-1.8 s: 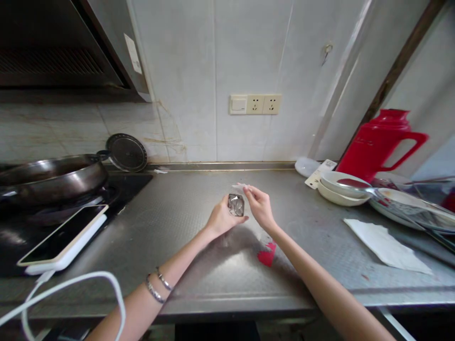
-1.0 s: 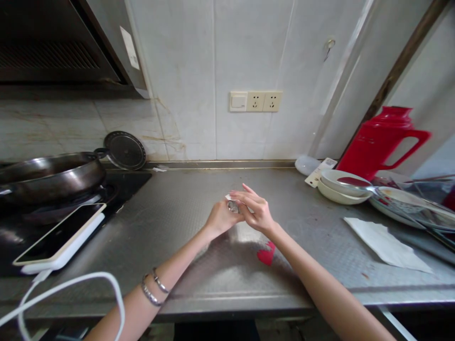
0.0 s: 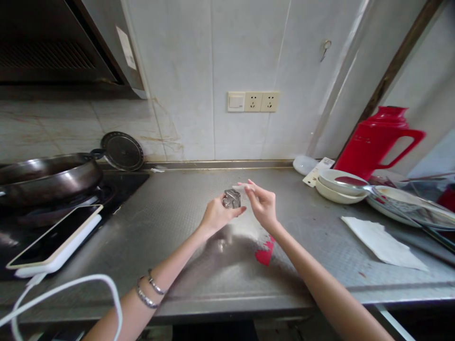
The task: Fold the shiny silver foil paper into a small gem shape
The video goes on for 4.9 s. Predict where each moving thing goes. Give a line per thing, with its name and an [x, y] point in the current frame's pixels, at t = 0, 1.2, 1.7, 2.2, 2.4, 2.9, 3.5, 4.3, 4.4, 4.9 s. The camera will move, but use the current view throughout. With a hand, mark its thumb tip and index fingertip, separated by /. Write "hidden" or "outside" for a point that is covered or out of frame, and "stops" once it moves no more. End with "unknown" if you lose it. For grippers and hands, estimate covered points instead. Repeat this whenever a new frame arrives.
small folded white tissue: [239, 187] [243, 186] [243, 188] [234, 200] [228, 207] [245, 185] [246, 184] [231, 200] [231, 201] [241, 185]
right hand: [247, 190]/[238, 190] [252, 187]/[246, 185] [250, 190]/[242, 190] [243, 207]/[233, 209] [241, 210]/[231, 212] [253, 186]/[247, 190] [253, 185]/[249, 190] [241, 207]/[230, 203] [240, 206]/[229, 203] [248, 190]/[241, 189]

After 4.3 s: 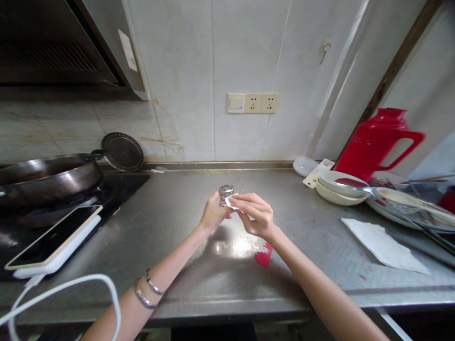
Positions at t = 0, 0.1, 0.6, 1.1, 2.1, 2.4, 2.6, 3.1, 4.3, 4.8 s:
small faceted smoky glass cup: [226, 194] [226, 194] [228, 195] [229, 199] [230, 199] [232, 202] [234, 204] [231, 208] [228, 199] [230, 206]
small folded white tissue: [230, 202] [230, 202] [241, 187] [229, 185] [238, 187] [241, 186] [237, 190] [228, 198] [233, 192] [227, 193]
left hand: [241, 206]/[233, 196] [240, 206]/[233, 197] [243, 206]/[235, 198] [242, 202]/[237, 200] [243, 215]/[229, 186] [244, 217]/[231, 188] [244, 220]/[233, 191] [242, 218]/[234, 194] [243, 208]/[233, 198] [243, 214]/[235, 203]
right hand: [240, 208]/[229, 204] [240, 208]/[228, 205] [247, 192]/[240, 190] [235, 208]/[230, 185] [240, 189]/[232, 193] [245, 186]/[238, 192] [241, 192]/[232, 192] [237, 208]/[226, 202] [242, 196]/[233, 195] [235, 200]/[225, 196]

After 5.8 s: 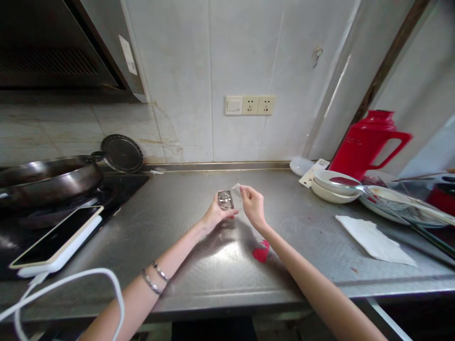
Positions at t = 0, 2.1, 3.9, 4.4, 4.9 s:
small folded white tissue: [236, 189] [232, 218] [218, 210] [221, 220] [231, 206]
right hand: [241, 187]/[239, 197] [246, 233]/[231, 228] [229, 223]/[216, 219] [232, 233]/[222, 227] [245, 216]/[231, 211]

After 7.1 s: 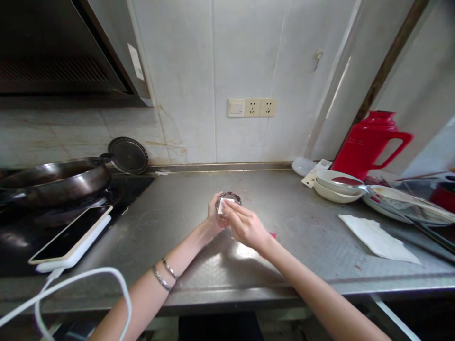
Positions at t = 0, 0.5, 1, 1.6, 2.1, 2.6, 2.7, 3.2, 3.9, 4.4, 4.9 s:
small folded white tissue: [223, 206] [223, 206] [229, 207] [247, 191] [237, 189] hidden hidden hidden hidden hidden hidden
right hand: [233, 218]/[219, 210] [233, 218]/[219, 213] [238, 218]/[224, 211] [255, 192]/[248, 194] [242, 186]/[242, 194] [242, 189]/[239, 194] [239, 190]/[235, 192] [237, 185]/[226, 192] [240, 186]/[228, 192] [241, 187]/[230, 191] [243, 183]/[231, 190]

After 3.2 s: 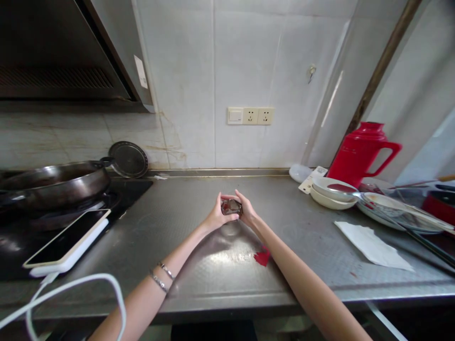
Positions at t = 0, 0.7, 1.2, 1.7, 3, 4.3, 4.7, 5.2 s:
left hand: [239, 216]/[220, 192] [239, 215]/[219, 192] [240, 215]/[219, 192] [239, 218]/[229, 198] [241, 219]/[236, 202] [241, 215]/[235, 197] [238, 212]/[234, 200] [236, 209]/[226, 199]
right hand: [235, 191]/[224, 197] [237, 191]/[226, 197] [238, 193]/[228, 196] [241, 189]/[229, 195] [244, 190]/[231, 195] [246, 187]/[236, 190] [242, 188]/[230, 195] [241, 190]/[231, 193]

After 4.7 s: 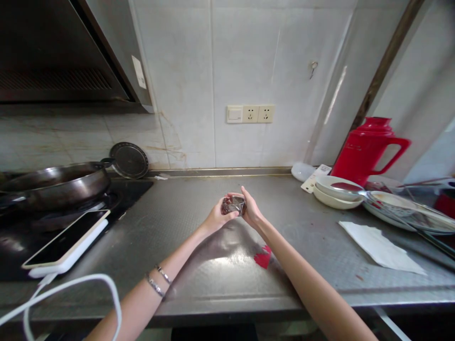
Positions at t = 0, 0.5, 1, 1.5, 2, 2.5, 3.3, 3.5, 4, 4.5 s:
left hand: [237, 212]/[234, 200] [235, 209]/[225, 198] [241, 216]/[232, 194] [240, 220]/[231, 200] [237, 211]/[221, 200] [237, 209]/[223, 197] [240, 213]/[226, 197] [243, 217]/[230, 199] [246, 219]/[233, 199] [241, 213]/[227, 198]
right hand: [241, 187]/[229, 195] [240, 190]/[230, 193] [248, 184]/[236, 188] [241, 188]/[228, 195] [237, 191]/[227, 193] [241, 193]/[233, 195] [242, 189]/[236, 195] [239, 191]/[233, 196] [238, 189]/[228, 196] [240, 187]/[226, 195]

